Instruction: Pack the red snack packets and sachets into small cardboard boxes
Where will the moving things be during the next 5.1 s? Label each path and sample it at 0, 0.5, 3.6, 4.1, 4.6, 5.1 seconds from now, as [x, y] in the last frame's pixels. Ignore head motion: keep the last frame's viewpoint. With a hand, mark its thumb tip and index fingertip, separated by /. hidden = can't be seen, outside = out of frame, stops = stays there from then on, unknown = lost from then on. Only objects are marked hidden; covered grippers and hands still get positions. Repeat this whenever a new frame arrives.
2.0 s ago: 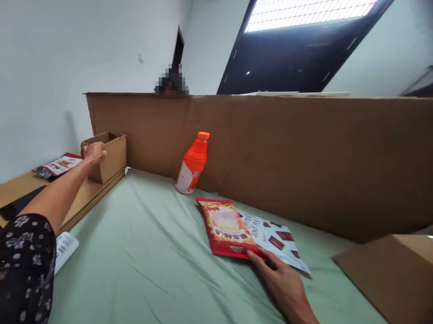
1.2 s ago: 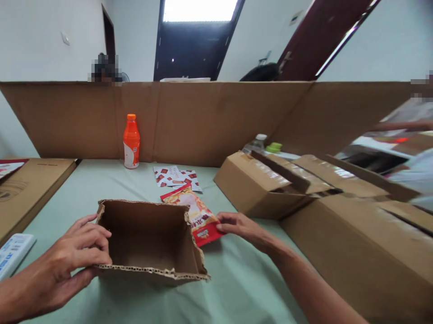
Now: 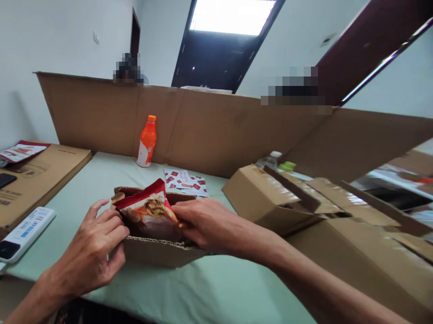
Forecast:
small cardboard box with torn flaps: [159, 232] [169, 238] hidden [173, 231] [167, 232] [162, 226]
red snack packet: [150, 212] [145, 228] [181, 247] stops
white sachet with dark red squares: [179, 177] [179, 177] hidden [245, 162] [199, 195] [162, 221]
left hand: [122, 237]/[129, 245] [131, 245]/[148, 236] unknown
right hand: [182, 226]/[184, 234] [161, 240]/[165, 248] unknown

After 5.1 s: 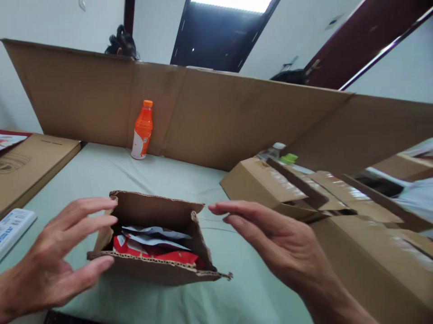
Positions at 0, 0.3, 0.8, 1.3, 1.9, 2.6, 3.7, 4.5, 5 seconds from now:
small cardboard box with torn flaps: [157, 241] [158, 241] [157, 247] [150, 244] [164, 241] [335, 276] [310, 255] stops
left hand: [108, 249]/[122, 224] [109, 244]/[121, 222] [111, 230]/[116, 207] [105, 263]/[116, 215] [116, 250]/[132, 225] [299, 229]/[300, 215] [181, 300]/[195, 275] [139, 251]/[142, 234] [133, 259]/[136, 240]
right hand: [220, 218]/[202, 208] [222, 277]/[184, 238] [195, 254]/[177, 221] [201, 280]/[192, 234] [212, 282]/[202, 237] outside [236, 285]/[232, 267] [198, 266]/[198, 248] [198, 269]/[198, 250]

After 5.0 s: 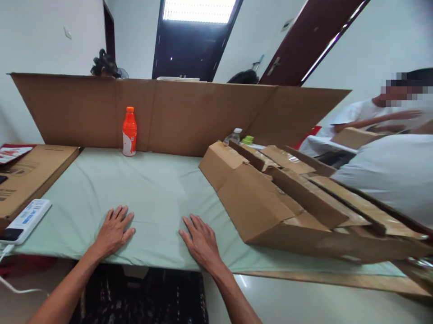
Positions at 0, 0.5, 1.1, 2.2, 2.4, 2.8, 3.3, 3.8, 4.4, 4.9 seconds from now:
small cardboard box with torn flaps: [256, 207] [256, 207] [256, 207] [256, 207] [256, 207] [256, 207] [256, 207] [262, 203] [242, 201] [160, 222]
left hand: [131, 229]/[132, 216] [132, 230]/[133, 216] [131, 230]/[132, 216] [132, 230]/[132, 216] [131, 230]/[132, 216] [130, 227]/[132, 214] [146, 234]/[151, 221] [160, 249]/[172, 234] [152, 241]/[163, 222] [127, 232]/[113, 192]
right hand: [183, 231]/[182, 219] [184, 231]/[183, 220] [184, 231]/[183, 220] [184, 231]/[183, 220] [184, 231]/[183, 220] [184, 230]/[182, 218] [207, 224]/[201, 215] [272, 201]/[288, 199] [257, 204]/[258, 204] [189, 195]/[174, 200]

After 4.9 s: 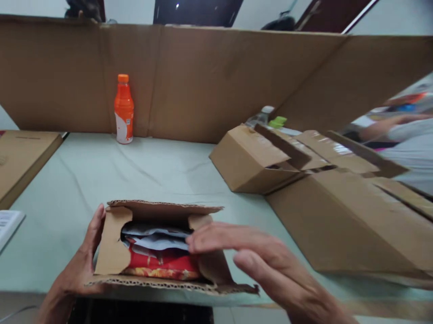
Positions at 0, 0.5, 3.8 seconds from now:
small cardboard box with torn flaps: [162, 249] [160, 250] [40, 122]
white sachet with dark red squares: [159, 243] [146, 241] [146, 153]
white sachet with dark red squares: [157, 231] [143, 229] [143, 148]
left hand: [115, 276]/[97, 207] [124, 280]/[101, 211] [138, 253]/[128, 190]
right hand: [226, 261]/[191, 253] [168, 231]/[162, 246] [202, 240]/[179, 208]

